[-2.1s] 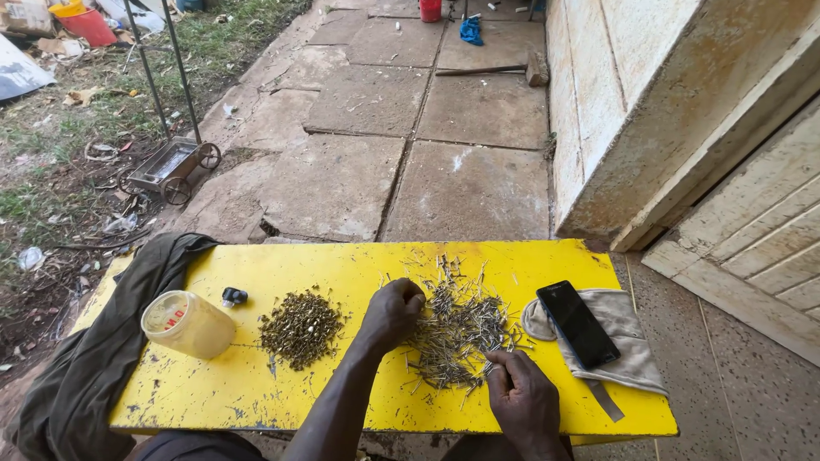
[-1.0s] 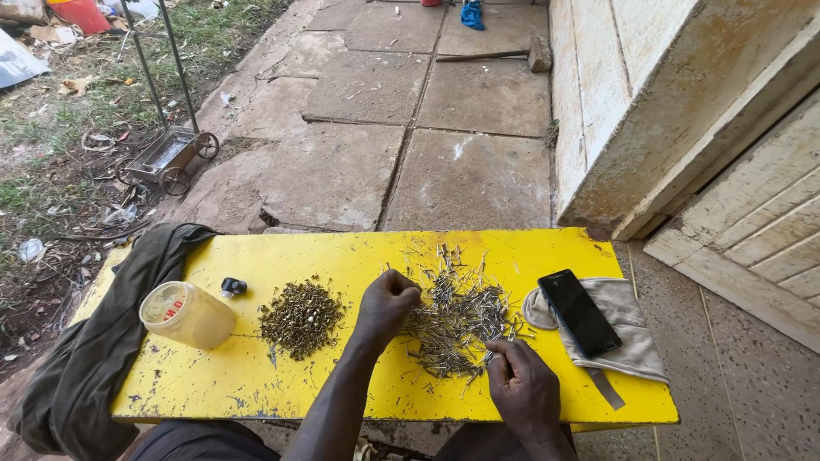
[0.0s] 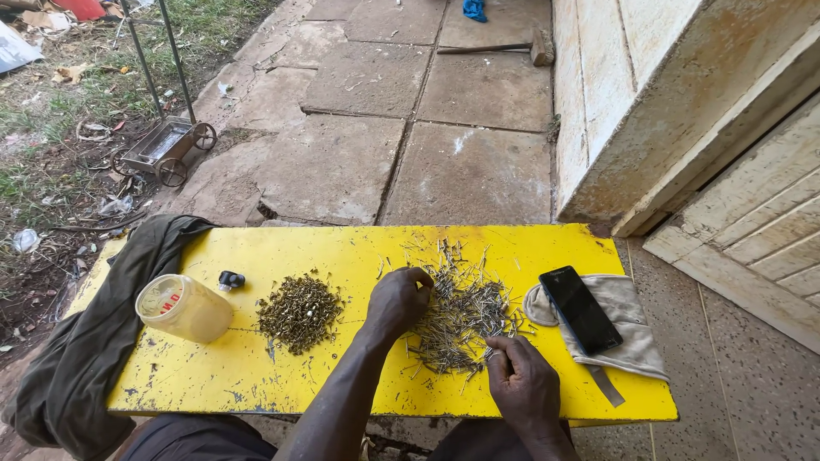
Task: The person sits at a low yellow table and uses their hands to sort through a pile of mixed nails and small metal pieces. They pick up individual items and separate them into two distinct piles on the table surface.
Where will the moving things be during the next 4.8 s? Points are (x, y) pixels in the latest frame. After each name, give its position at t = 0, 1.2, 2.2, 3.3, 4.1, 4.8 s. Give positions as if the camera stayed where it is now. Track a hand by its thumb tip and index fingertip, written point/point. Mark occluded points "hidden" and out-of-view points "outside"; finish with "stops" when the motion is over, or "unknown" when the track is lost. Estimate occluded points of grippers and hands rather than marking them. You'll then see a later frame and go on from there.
left hand: (425, 288)/(433, 286) (436, 271)/(435, 271) (426, 278)/(425, 276) (431, 269)/(428, 272) (443, 278)/(441, 279) (437, 279)/(437, 275)

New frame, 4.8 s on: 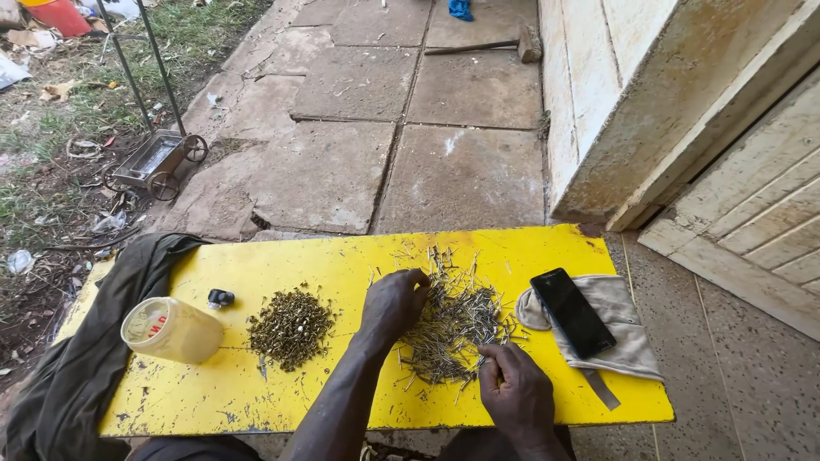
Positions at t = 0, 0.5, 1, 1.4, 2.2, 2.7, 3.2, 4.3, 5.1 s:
handful of small brass rivets: (419, 286) (412, 272) (425, 278) (421, 276) (417, 295) (414, 353) (423, 368) stops
left hand: (427, 287)/(428, 282) (412, 276)/(423, 267) (430, 279)/(433, 274) (428, 274)/(431, 276) (423, 275)/(417, 286) (415, 329)/(412, 344) (421, 347)/(419, 354) (420, 343)/(426, 351) (408, 349)/(413, 349)
right hand: (491, 361)/(481, 349) (489, 361)/(479, 348) (490, 359)/(479, 348) (492, 360)/(479, 350) (490, 359)/(479, 350) (463, 360)/(462, 349) (435, 352)/(434, 348) (422, 365)/(422, 358) (406, 363)/(410, 365)

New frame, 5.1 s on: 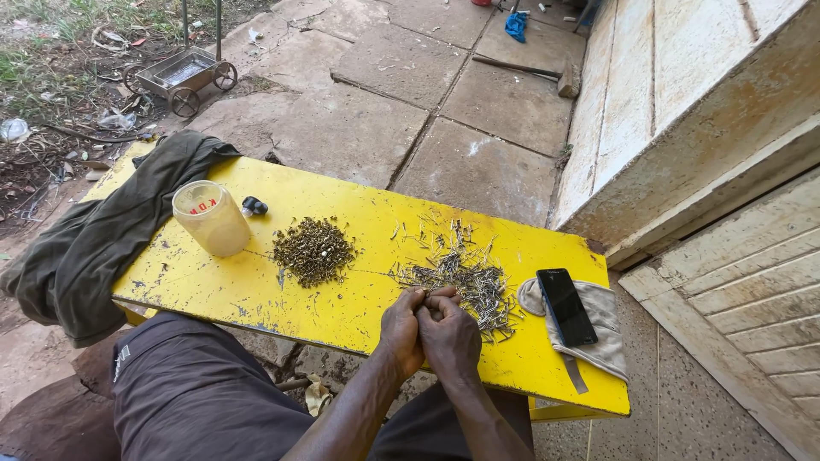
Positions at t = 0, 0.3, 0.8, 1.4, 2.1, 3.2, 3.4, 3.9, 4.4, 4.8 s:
handful of small brass rivets: (425, 309) (415, 305) (404, 307) (303, 225) hidden hidden hidden hidden hidden hidden
few small brass metal pieces: hidden hidden hidden hidden hidden (479, 241) (478, 224) (469, 223) (482, 227) (457, 223)
left hand: (419, 294)/(424, 295) (413, 291)/(417, 293) (400, 282)/(404, 284) (310, 219)/(316, 220) (354, 264)/(359, 253) (384, 304)/(384, 298) stops
right hand: (417, 304)/(417, 309) (419, 304)/(417, 305) (461, 295)/(462, 296) (488, 312)/(486, 303) (489, 312)/(490, 304) (478, 236)/(482, 227) (475, 222)/(475, 216) (469, 225)/(466, 225) (481, 208)/(474, 212) (459, 226)/(454, 223)

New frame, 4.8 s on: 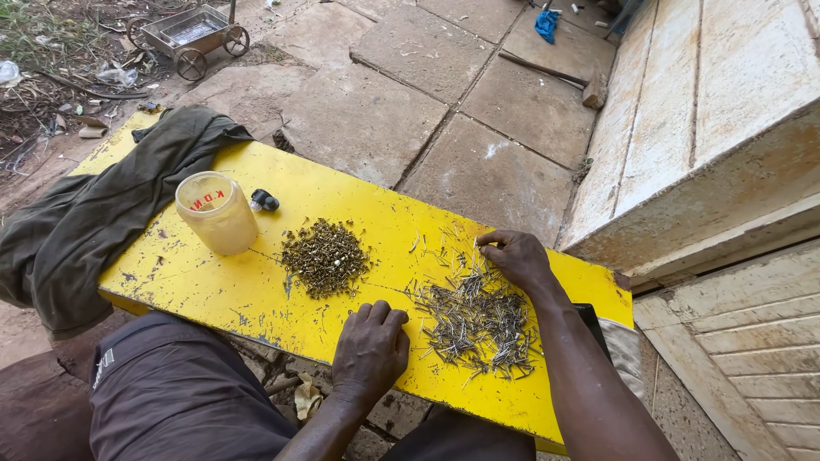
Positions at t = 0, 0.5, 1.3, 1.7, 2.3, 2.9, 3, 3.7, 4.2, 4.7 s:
few small brass metal pieces: (482, 245) (497, 255) (485, 273) (505, 276) (482, 277) (504, 275) (496, 267) (477, 277) (504, 291) (505, 310)
right hand: (484, 249)/(479, 244) (496, 253)/(492, 251) (486, 273)/(482, 271) (510, 263)/(493, 260) (482, 280)/(478, 279) (510, 266)/(499, 257) (495, 268)/(491, 263) (476, 279)/(474, 276) (510, 285)/(502, 286) (508, 306)/(503, 301)

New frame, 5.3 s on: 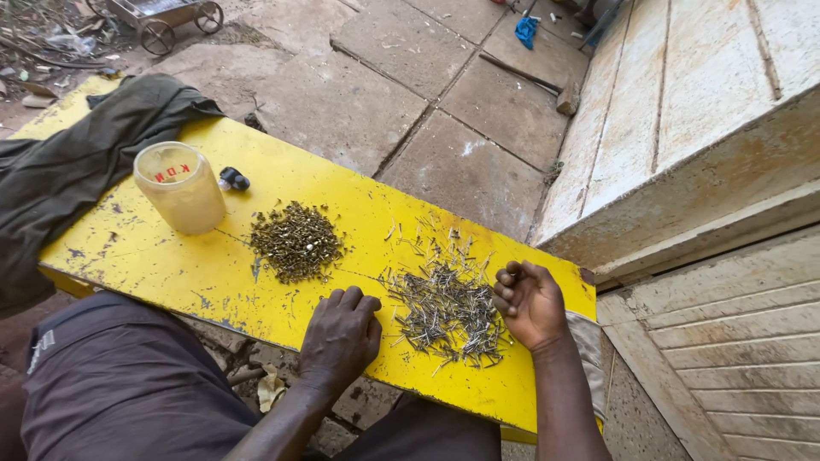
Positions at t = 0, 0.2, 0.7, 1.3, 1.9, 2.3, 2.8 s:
few small brass metal pieces: (515, 289) (502, 289) (470, 228) (459, 233) (492, 303) (462, 312) (489, 322)
right hand: (522, 265)/(513, 270) (504, 263)/(487, 264) (467, 228)/(465, 222) (459, 231)/(456, 229) (495, 298)/(482, 290) (458, 314)/(454, 309) (477, 319)/(474, 317)

